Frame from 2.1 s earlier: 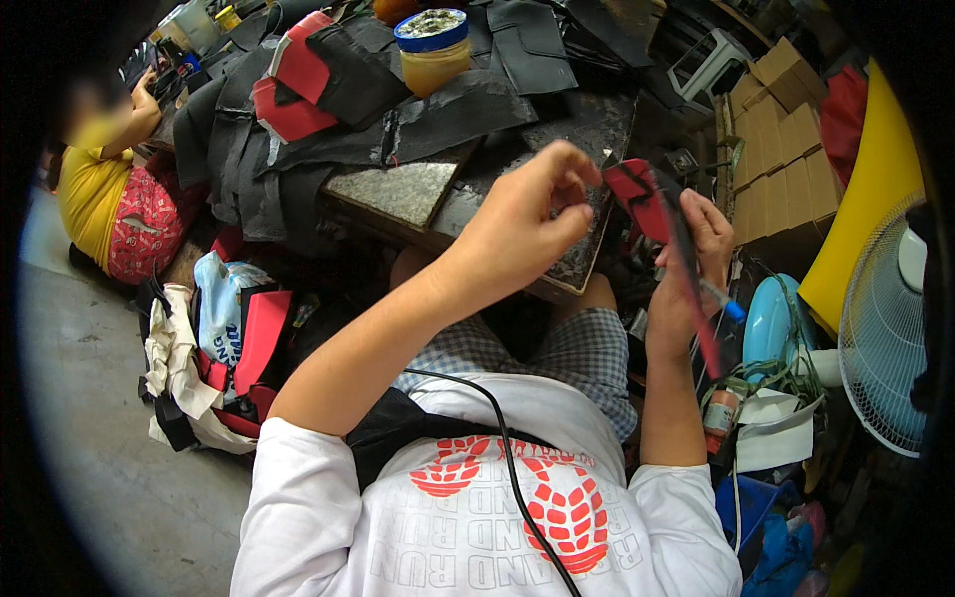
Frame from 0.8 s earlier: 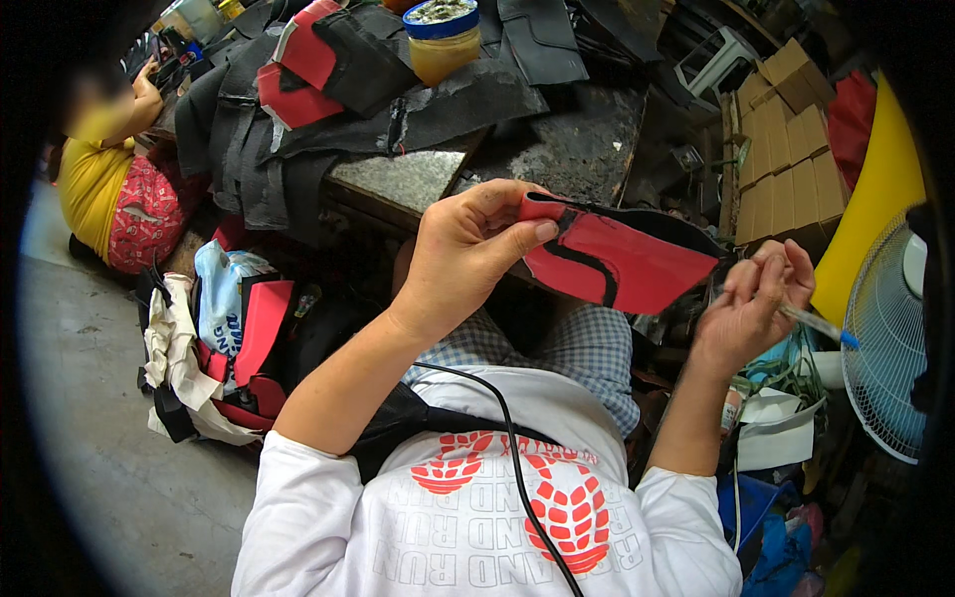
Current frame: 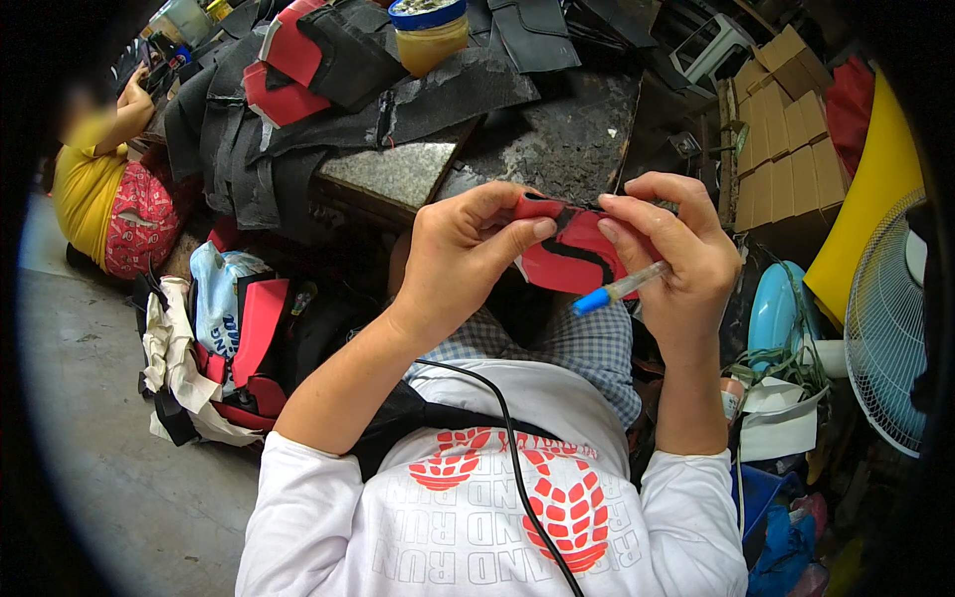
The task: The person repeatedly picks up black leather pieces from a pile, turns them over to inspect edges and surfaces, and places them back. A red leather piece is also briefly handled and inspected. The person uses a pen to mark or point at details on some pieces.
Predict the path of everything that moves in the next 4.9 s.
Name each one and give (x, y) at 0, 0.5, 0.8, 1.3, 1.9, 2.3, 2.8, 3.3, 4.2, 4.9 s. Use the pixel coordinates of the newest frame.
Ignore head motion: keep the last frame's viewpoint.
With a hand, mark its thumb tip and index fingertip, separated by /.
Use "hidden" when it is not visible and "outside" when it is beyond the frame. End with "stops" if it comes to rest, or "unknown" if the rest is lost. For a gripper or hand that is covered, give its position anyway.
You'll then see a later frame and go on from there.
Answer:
red and black leather shoe piece: (575, 251) (571, 254) (567, 260) (564, 259) (567, 271) (544, 236) (522, 277) (540, 310) (557, 212) (537, 187)
blue-capped clear pen: (622, 287) (594, 273) (594, 277) (617, 277) (745, 254) (764, 229) (620, 268) (604, 285) (704, 167) (641, 119)
left hand: (544, 226)/(546, 206) (540, 239)/(548, 212) (542, 242)/(550, 215) (539, 223)/(543, 202) (498, 178)/(510, 177) (480, 168)/(504, 166) (503, 185)/(529, 182) (502, 189)/(529, 188) (480, 140)/(511, 132) (489, 184)/(497, 156)
right hand: (612, 222)/(616, 197) (591, 229)/(601, 201) (587, 232)/(601, 210) (602, 228)/(607, 215) (777, 229)/(681, 199) (733, 234)/(722, 204) (563, 214)/(567, 204) (547, 225)/(556, 215) (646, 167)/(649, 147) (623, 104)/(619, 93)

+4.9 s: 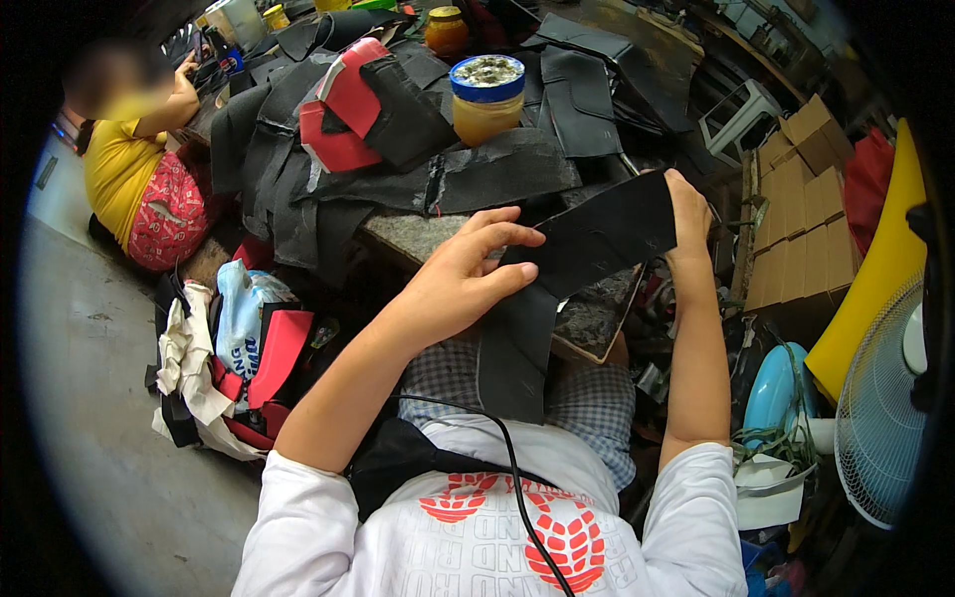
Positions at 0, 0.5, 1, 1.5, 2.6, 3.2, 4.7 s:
red and black leather shoe piece: (564, 261) (513, 303) (623, 255) (571, 194) (717, 311) (612, 333) (605, 348)
blue-capped clear pen: (673, 220) (637, 189) stops
black leather lining piece with center seam: (443, 181) (443, 181) (454, 181) (467, 185) (589, 283) (562, 299) (580, 271)
glue jar with blue lid: (488, 99) (488, 99) (488, 99) (517, 81) (484, 111) stops
left hand: (528, 272)/(536, 241) (502, 244)/(511, 224) (428, 161)/(449, 134) (526, 105)/(529, 54) (559, 293)/(559, 268) (554, 318)/(561, 300) (575, 335)/(545, 349)
right hand: (654, 189)/(652, 176) (583, 324)/(593, 239) (608, 253)/(609, 243) (561, 196)/(548, 207) (723, 297)/(706, 267) (613, 342)/(627, 321) (620, 342)/(617, 333)

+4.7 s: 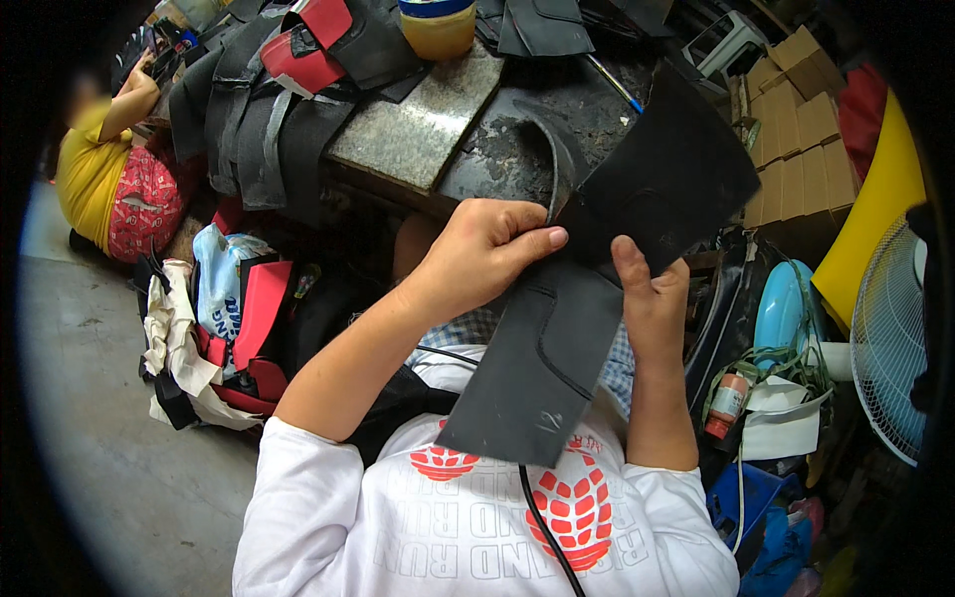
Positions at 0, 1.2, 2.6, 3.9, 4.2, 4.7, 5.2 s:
red and black leather shoe piece: (597, 246) (568, 235) (542, 206) (570, 201) (576, 194) (545, 166) (556, 195)
black leather lining piece with center seam: (561, 172) (559, 132) hidden hidden hidden (475, 56) (498, 119)
left hand: (561, 233)/(530, 253) (554, 208)/(561, 207) (569, 152)/(581, 124) (570, 168)/(552, 162) (569, 157)/(548, 122) (524, 235)/(471, 143) (545, 208)/(541, 160)
right hand: (612, 237)/(608, 230) (623, 189)/(621, 169) (638, 124)/(632, 150) (683, 105)/(693, 78) (601, 174)/(601, 144) (603, 188)/(597, 201) (569, 183)/(578, 202)

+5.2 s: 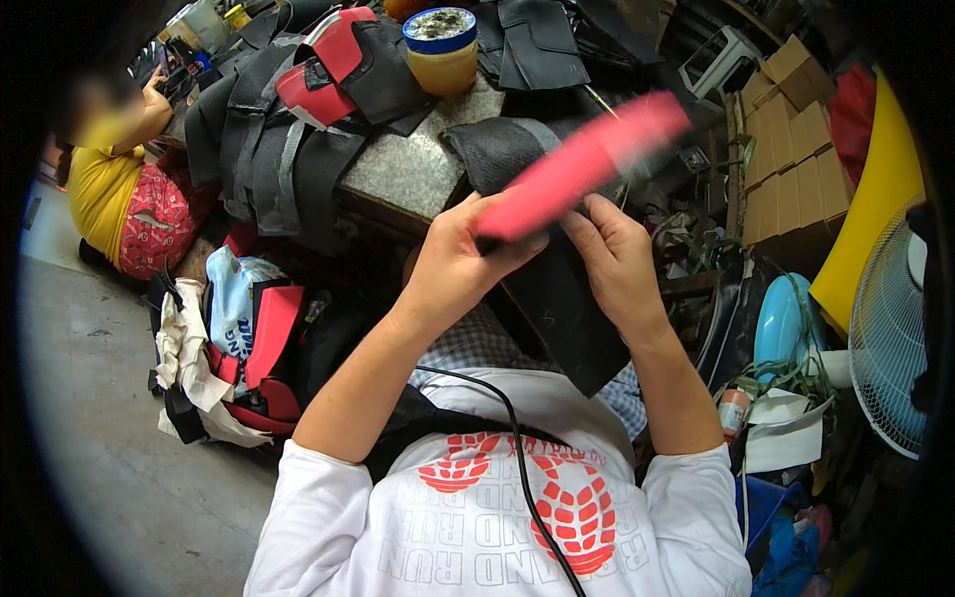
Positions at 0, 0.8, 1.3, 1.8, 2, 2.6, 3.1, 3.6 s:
red and black leather shoe piece: (555, 224) (527, 252) (514, 256) (514, 257) (511, 259) (425, 204) (447, 198) (492, 210)
black leather lining piece with center seam: (500, 152) hidden hidden hidden hidden hidden (488, 148) (517, 139)
glue jar with blue lid: (442, 51) (442, 51) (442, 51) (442, 51) (442, 51) (441, 48) (519, 100) (538, 106)
left hand: (545, 237)/(540, 192) (527, 246)/(527, 217) (499, 224)/(503, 206) (507, 240)/(506, 224) (503, 243)/(502, 224) (403, 169)/(400, 151) (430, 183)/(432, 162) (480, 190)/(478, 157)
right hand: (567, 213)/(575, 230) (560, 235)/(573, 261) (560, 243)/(578, 263) (549, 238)/(574, 191) (542, 209)/(552, 203) (427, 54)/outside (518, 126)/(532, 63) (526, 121)/(547, 77)

